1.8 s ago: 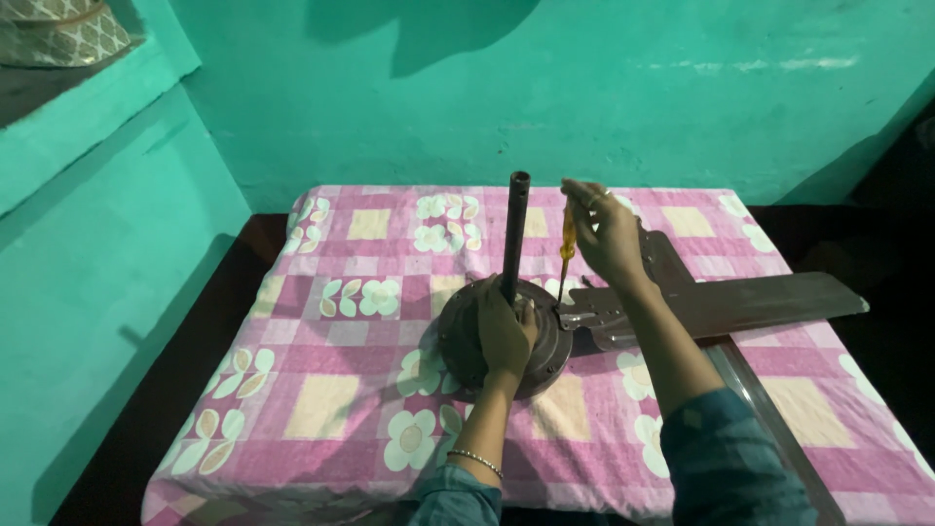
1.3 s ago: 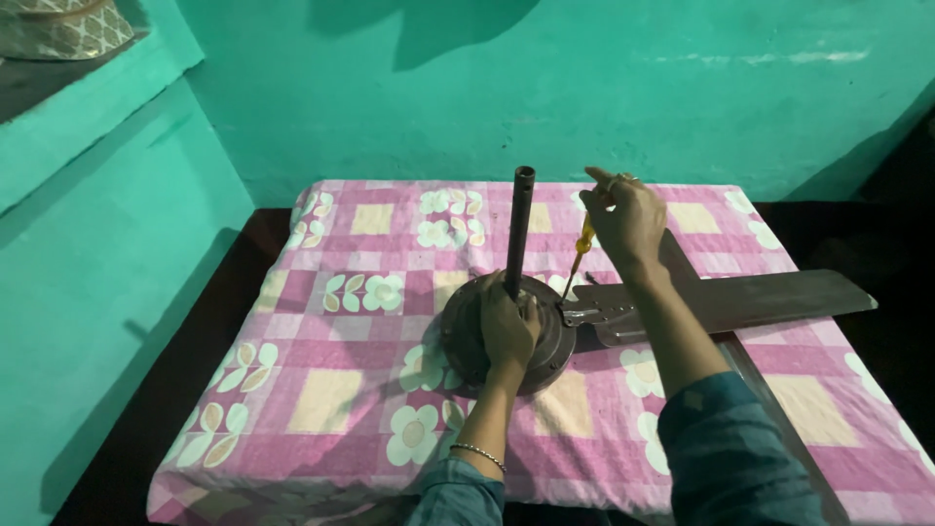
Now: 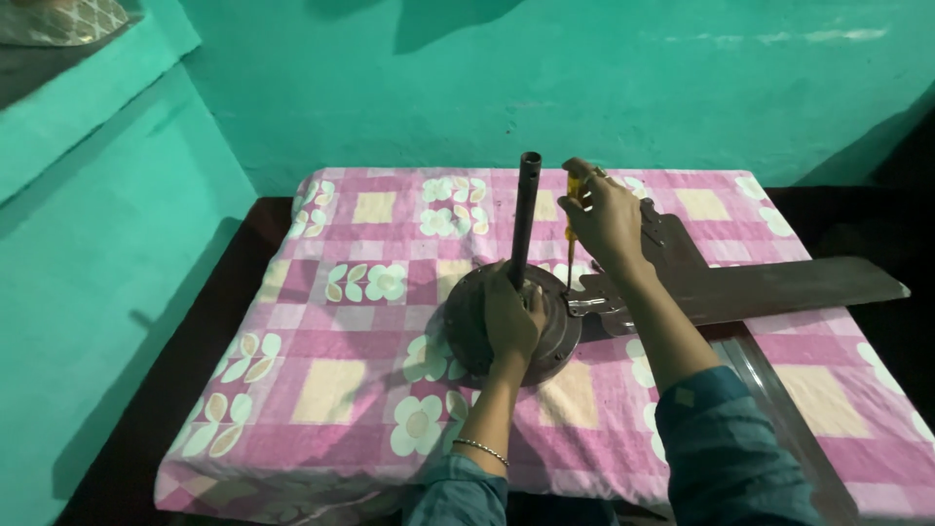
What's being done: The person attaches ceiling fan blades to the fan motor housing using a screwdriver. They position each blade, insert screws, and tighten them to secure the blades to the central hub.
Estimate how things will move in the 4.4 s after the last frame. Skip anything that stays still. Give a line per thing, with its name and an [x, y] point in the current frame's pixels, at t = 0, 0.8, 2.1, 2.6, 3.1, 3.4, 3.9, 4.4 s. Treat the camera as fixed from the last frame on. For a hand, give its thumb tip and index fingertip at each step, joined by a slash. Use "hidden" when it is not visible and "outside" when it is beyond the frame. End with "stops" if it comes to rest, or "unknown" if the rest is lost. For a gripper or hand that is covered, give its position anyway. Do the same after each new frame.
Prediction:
yellow-handled screwdriver: [571, 232] [574, 231] [579, 234] [586, 234] [584, 232] [589, 232] [579, 231] [600, 230]
right hand: [563, 203]/[569, 168] [566, 216]/[572, 161] [574, 202]/[581, 163] [585, 199]/[593, 162] [578, 192]/[589, 159] [598, 207]/[600, 163] [567, 209]/[577, 164] [601, 210]/[621, 166]

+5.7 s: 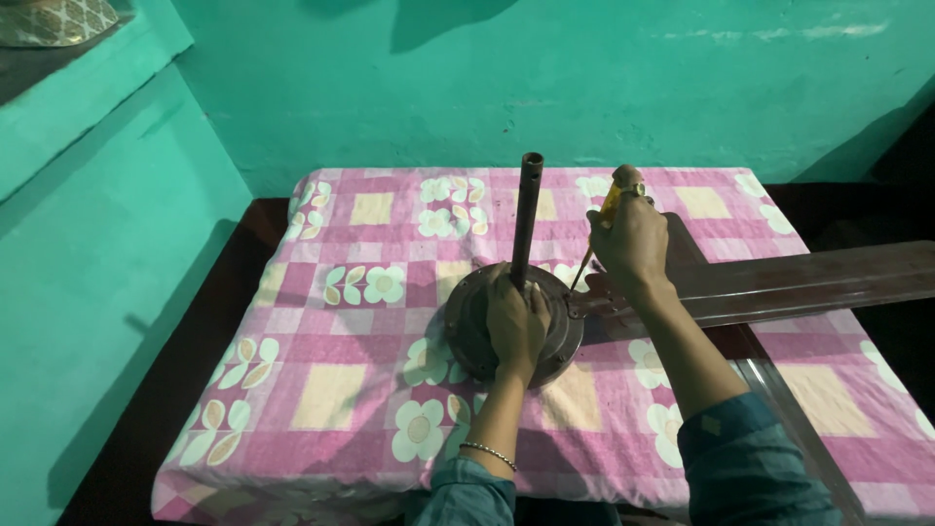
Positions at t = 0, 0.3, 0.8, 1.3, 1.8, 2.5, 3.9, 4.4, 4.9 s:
yellow-handled screwdriver: [598, 234] [598, 234] [588, 234] [592, 234] [594, 235] [588, 237] [572, 239] stops
right hand: [592, 215]/[622, 177] [592, 215]/[622, 178] [574, 219]/[588, 164] [601, 209]/[598, 171] [601, 208]/[602, 173] [601, 213]/[594, 177] [562, 212]/[554, 185] [579, 228]/[572, 198] [580, 231]/[571, 197]

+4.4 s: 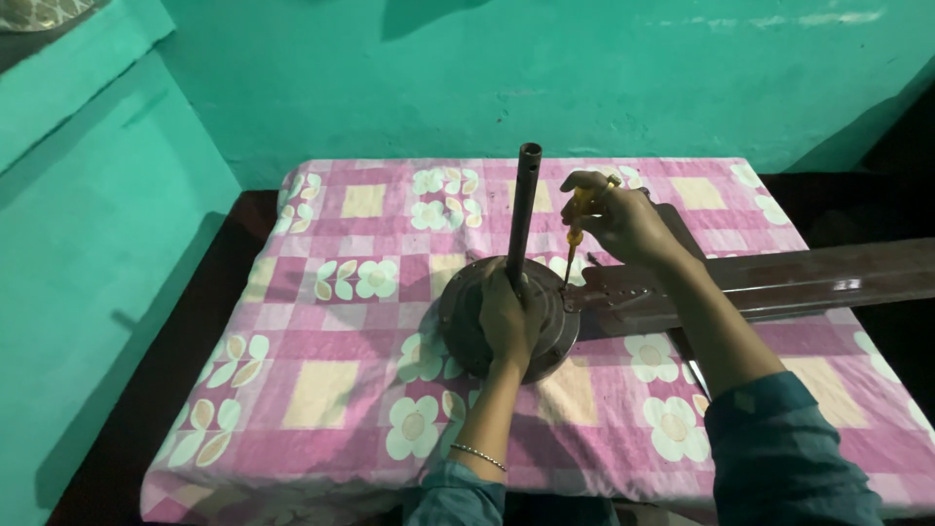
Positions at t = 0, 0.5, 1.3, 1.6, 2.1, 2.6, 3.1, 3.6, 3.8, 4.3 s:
yellow-handled screwdriver: [574, 237] [575, 238] [635, 241] [625, 263] [583, 265] stops
brown fan blade: [763, 283] [763, 283] [763, 283] [763, 283] [762, 266] [764, 262] [767, 265] stops
left hand: [521, 276]/[508, 260] [527, 275]/[514, 264] [595, 255]/[626, 215] [607, 269]/[600, 263] [576, 286]/[572, 282] [582, 283]/[575, 277] stops
right hand: [577, 222]/[569, 191] [577, 225]/[568, 190] [683, 253]/[709, 244] [640, 338]/[650, 261] [641, 317]/[605, 283] [638, 313]/[606, 283] [640, 315]/[604, 287] [618, 352]/[613, 332] [590, 315]/[590, 297] [602, 351]/[604, 333]

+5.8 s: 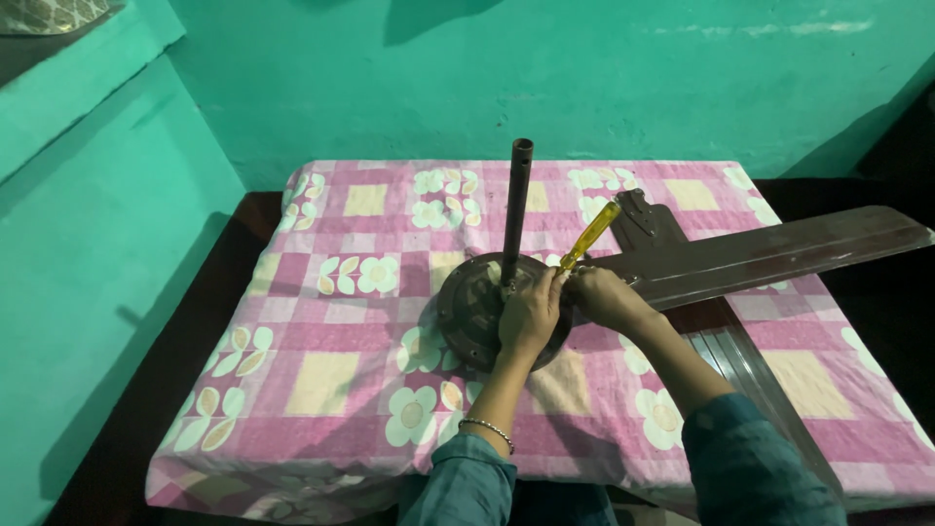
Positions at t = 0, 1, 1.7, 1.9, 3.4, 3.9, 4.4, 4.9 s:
yellow-handled screwdriver: [568, 260] [568, 259] [569, 260] [567, 261] [605, 239] [603, 240] stops
left hand: [562, 277]/[558, 267] [562, 277]/[557, 269] [562, 277]/[558, 268] [561, 277]/[556, 269] [591, 271]/[592, 258] [585, 274]/[586, 266] stops
right hand: [572, 292]/[569, 288] [570, 304]/[576, 302] [568, 304]/[566, 294] [570, 308]/[571, 296] [618, 219]/[635, 156] [625, 225]/[628, 165] [615, 225]/[622, 168] [610, 225]/[614, 173]

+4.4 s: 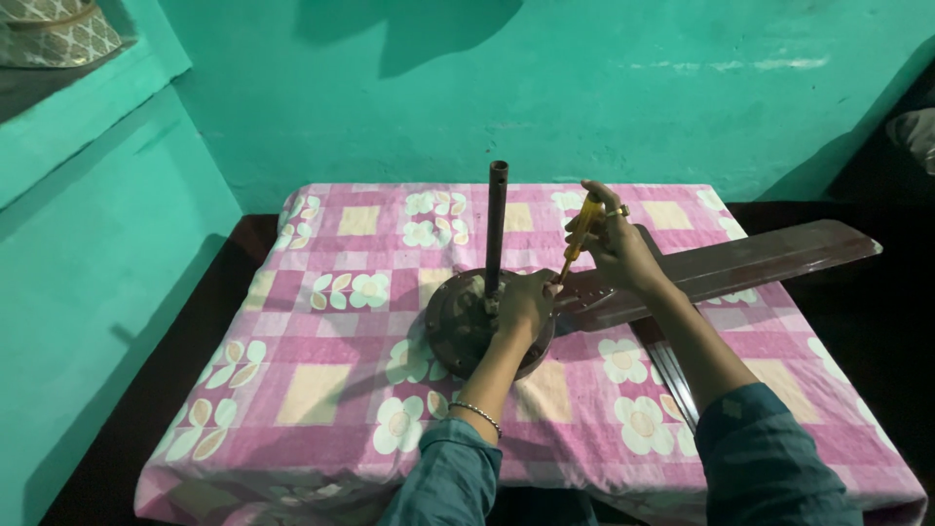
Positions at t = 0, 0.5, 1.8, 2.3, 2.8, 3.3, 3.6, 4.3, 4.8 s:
left hand: [560, 285]/[558, 277] [560, 284]/[558, 278] [523, 303]/[476, 262] [522, 302]/[475, 261] [520, 301]/[477, 261] [523, 302]/[480, 264] [523, 302]/[480, 264] [522, 302]/[478, 266] [526, 296]/[481, 264]
right hand: [584, 236]/[587, 184] [579, 236]/[581, 189] [550, 211]/[542, 179] [563, 205]/[555, 175] [574, 216]/[564, 186] [567, 207]/[569, 184] [557, 206]/[562, 174] [572, 213]/[581, 186] [571, 207]/[578, 186]

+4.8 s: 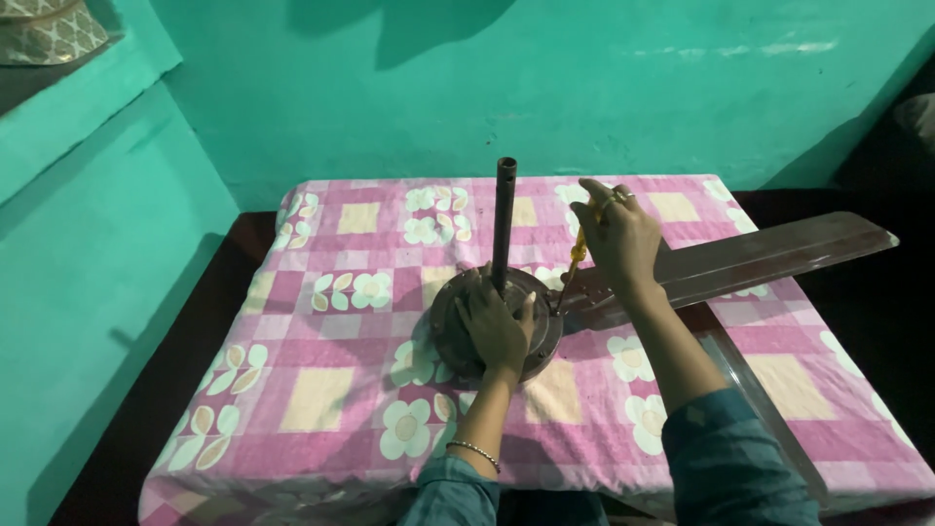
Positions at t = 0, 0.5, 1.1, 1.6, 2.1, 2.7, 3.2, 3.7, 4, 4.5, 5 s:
left hand: [532, 297]/[485, 265] [529, 296]/[483, 264] [526, 296]/[481, 264] [527, 297]/[482, 265] [536, 298]/[491, 269] [575, 249]/[568, 243] [581, 247]/[574, 228] [589, 245]/[584, 231] [580, 242]/[574, 239] stops
right hand: [578, 205]/[586, 183] [564, 210]/[581, 178] [564, 207]/[561, 180] [571, 203]/[575, 174] [572, 205]/[573, 177] [563, 219]/[581, 207] [574, 222]/[576, 196] [585, 216]/[584, 193] [570, 225]/[579, 194] [576, 220]/[588, 193] [576, 226]/[585, 188]

